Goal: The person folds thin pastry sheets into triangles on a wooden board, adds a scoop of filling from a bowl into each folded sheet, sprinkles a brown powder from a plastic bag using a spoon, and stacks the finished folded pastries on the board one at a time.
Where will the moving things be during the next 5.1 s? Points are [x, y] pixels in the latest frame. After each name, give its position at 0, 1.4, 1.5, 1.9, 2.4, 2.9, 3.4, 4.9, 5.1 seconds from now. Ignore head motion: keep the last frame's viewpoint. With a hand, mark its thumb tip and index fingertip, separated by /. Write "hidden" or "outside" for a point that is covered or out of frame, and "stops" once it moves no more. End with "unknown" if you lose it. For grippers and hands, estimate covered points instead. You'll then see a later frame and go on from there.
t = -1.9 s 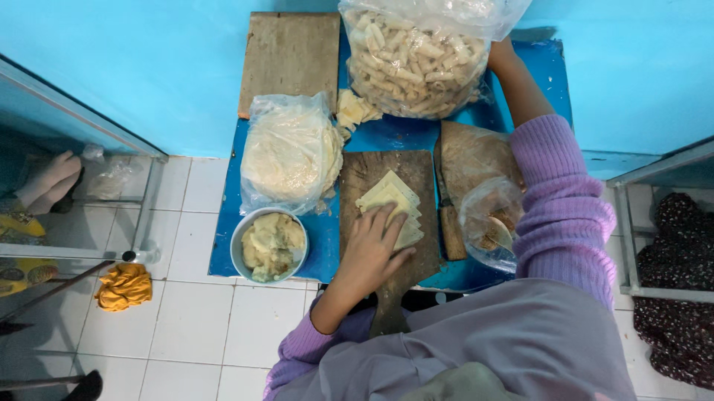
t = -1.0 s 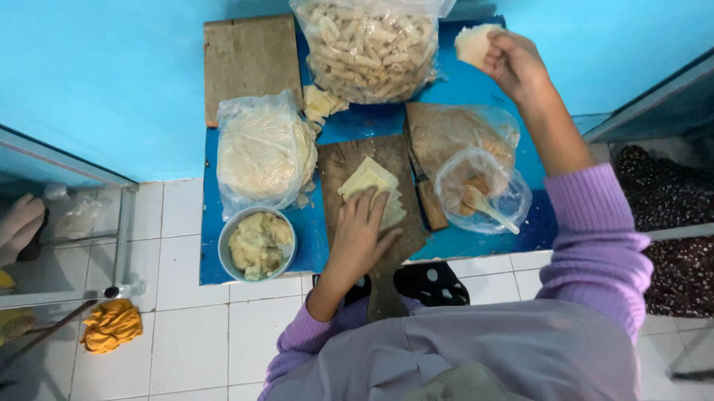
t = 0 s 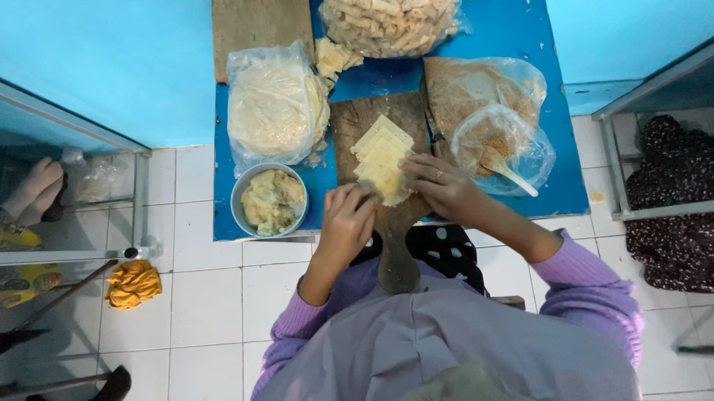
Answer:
cream plastic spoon: [503, 169] [500, 165] [501, 166] [465, 181] [402, 183] [399, 186] [509, 159] [505, 164] [505, 164]
bowl of pale paste: [270, 200] [270, 200] [270, 200] [270, 200] [270, 200] [270, 200] [270, 200] [306, 198] [306, 197]
left hand: [373, 210]/[379, 196] [368, 205]/[365, 191] [368, 208]/[366, 191] [369, 200]/[357, 187] [375, 198]/[366, 194] [373, 191]/[365, 183] [376, 199]/[366, 186] [338, 215]/[302, 195] [338, 216]/[304, 196]
right hand: [419, 189]/[409, 182] [528, 171]/[541, 158] [537, 170]/[551, 157] [508, 183]/[521, 170] [439, 194]/[452, 183] [442, 199]/[450, 194] [533, 173]/[547, 158] [372, 207]/[351, 204] [364, 198]/[344, 190]

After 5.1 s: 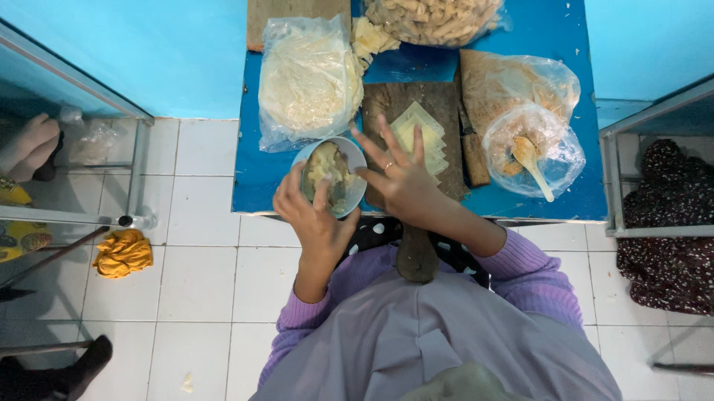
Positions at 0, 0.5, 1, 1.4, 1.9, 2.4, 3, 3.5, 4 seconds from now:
thin pastry sheet: [432, 174] [432, 174] [432, 174] [432, 174] [432, 174] [418, 174] stops
left hand: [352, 201]/[326, 175] [355, 199]/[310, 168] [391, 208]/[388, 194] [395, 201]/[392, 184] [393, 199]/[391, 182] [391, 191]/[389, 168] [399, 190]/[399, 175] [398, 194]/[401, 179] [404, 205]/[405, 188]
right hand: [379, 185]/[360, 175] [397, 195]/[379, 195] [432, 183]/[416, 167] [419, 190]/[410, 167] [415, 189]/[413, 163] [426, 188]/[432, 159] [416, 189]/[426, 170] [413, 196]/[422, 182] [416, 198]/[417, 174]

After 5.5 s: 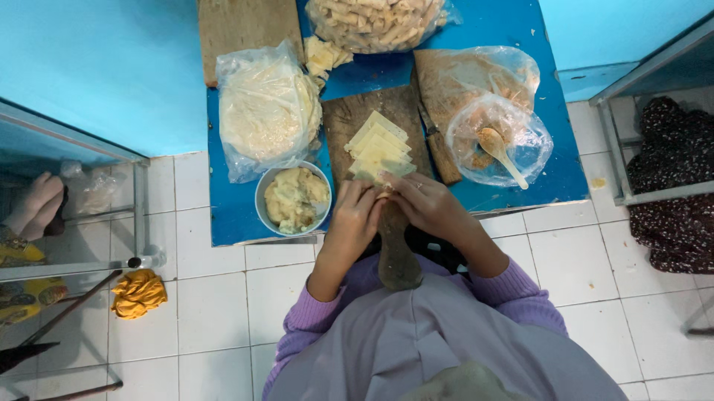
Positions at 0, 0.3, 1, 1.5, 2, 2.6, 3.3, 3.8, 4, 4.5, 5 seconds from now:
thin pastry sheet: [382, 185] [380, 181] [383, 182] [380, 181] [379, 178] [382, 162] [398, 180] [486, 122] hidden hidden hidden
left hand: [382, 201]/[381, 190] [377, 197]/[380, 186] [376, 185]/[375, 181] [375, 192]/[376, 181] [373, 178]/[371, 169] [370, 177]/[366, 163] [391, 182]/[368, 151] [384, 187]/[372, 166] [382, 178]/[367, 161] [375, 172]/[354, 153] [367, 163]/[358, 158]
right hand: [394, 198]/[386, 174] [393, 191]/[388, 165] [394, 191]/[388, 179] [394, 184]/[385, 168] [399, 190]/[384, 169] [392, 159]/[396, 147] [403, 182]/[404, 141] [457, 147]/[489, 106] [535, 39]/[603, 20] [506, 113]/[525, 89] [511, 149]/[530, 127]

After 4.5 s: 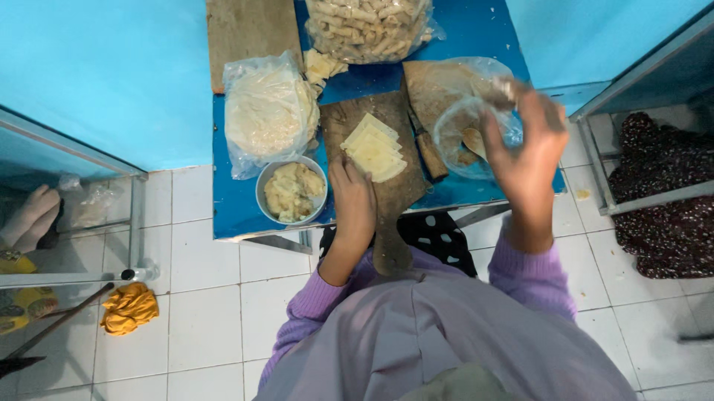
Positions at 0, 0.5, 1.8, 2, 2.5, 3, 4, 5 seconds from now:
cream plastic spoon: [476, 143] [483, 145] [387, 172] [386, 174] [483, 148] stops
thin pastry sheet: [380, 163] [380, 163] [377, 175] [376, 178] [380, 177] [380, 176] [375, 178] [375, 182]
left hand: [369, 175]/[350, 157] [362, 166]/[353, 162] [360, 181]/[347, 157] [360, 181]/[348, 158] [359, 184]/[358, 169] [363, 185]/[364, 176] [366, 189]/[366, 179] [363, 194]/[367, 182]
right hand: [487, 113]/[502, 91] [496, 154]/[512, 132] [409, 182]/[419, 174] [411, 186]/[421, 181] [490, 157]/[518, 132] [400, 177]/[407, 143] [384, 194]/[381, 157] [386, 195]/[384, 166]

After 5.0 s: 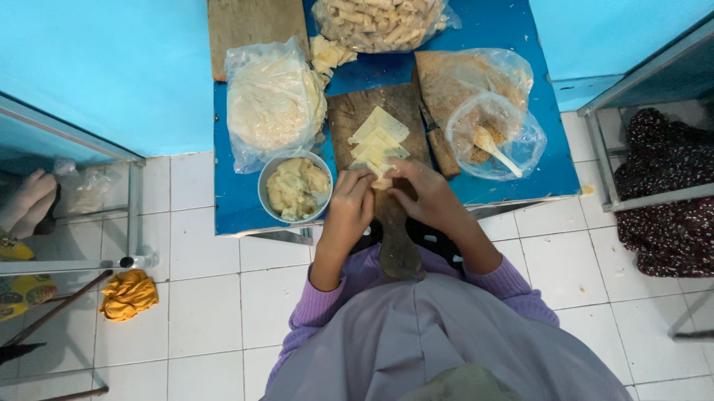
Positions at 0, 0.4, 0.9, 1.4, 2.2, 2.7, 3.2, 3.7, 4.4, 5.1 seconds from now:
left hand: [368, 189]/[373, 177] [373, 190]/[375, 175] [370, 178]/[373, 169] [368, 174]/[370, 168] [367, 169]/[370, 164] [367, 170]/[368, 163] [372, 180]/[371, 168] [364, 187]/[370, 167] [368, 170]/[368, 160] [368, 166]/[368, 158]
right hand: [391, 191]/[390, 161] [388, 179]/[387, 151] [386, 174]/[381, 148] [383, 178]/[378, 154] [383, 163]/[372, 136] [383, 165]/[370, 144] [380, 162]/[367, 136] [379, 160]/[368, 131] [377, 164]/[372, 132] [394, 169]/[376, 148]

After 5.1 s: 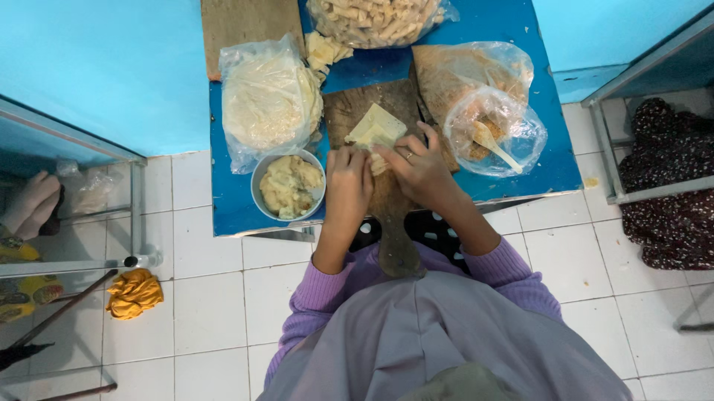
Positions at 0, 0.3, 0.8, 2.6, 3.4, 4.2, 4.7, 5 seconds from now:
cream plastic spoon: [493, 145] [493, 145] [493, 145] [493, 145] [494, 133] [513, 138] [433, 166] [393, 179]
bowl of pale paste: [288, 184] [288, 184] [288, 184] [284, 180] [272, 188] stops
thin pastry sheet: hidden hidden hidden [375, 161] [375, 161] [375, 161] [374, 169] [370, 176]
left hand: [367, 163]/[367, 155] [368, 159]/[367, 155] [359, 170]/[354, 131] [320, 194]/[260, 157] [345, 207]/[335, 191] [355, 164]/[348, 165] [358, 178]/[346, 164] [356, 193]/[342, 174]
right hand: [393, 166]/[375, 145] [392, 165]/[383, 145] [379, 156]/[367, 127] [464, 3]/outside [516, 145]/[527, 128] [556, 142]/[571, 125] [475, 158]/[484, 140] [429, 170]/[430, 154]

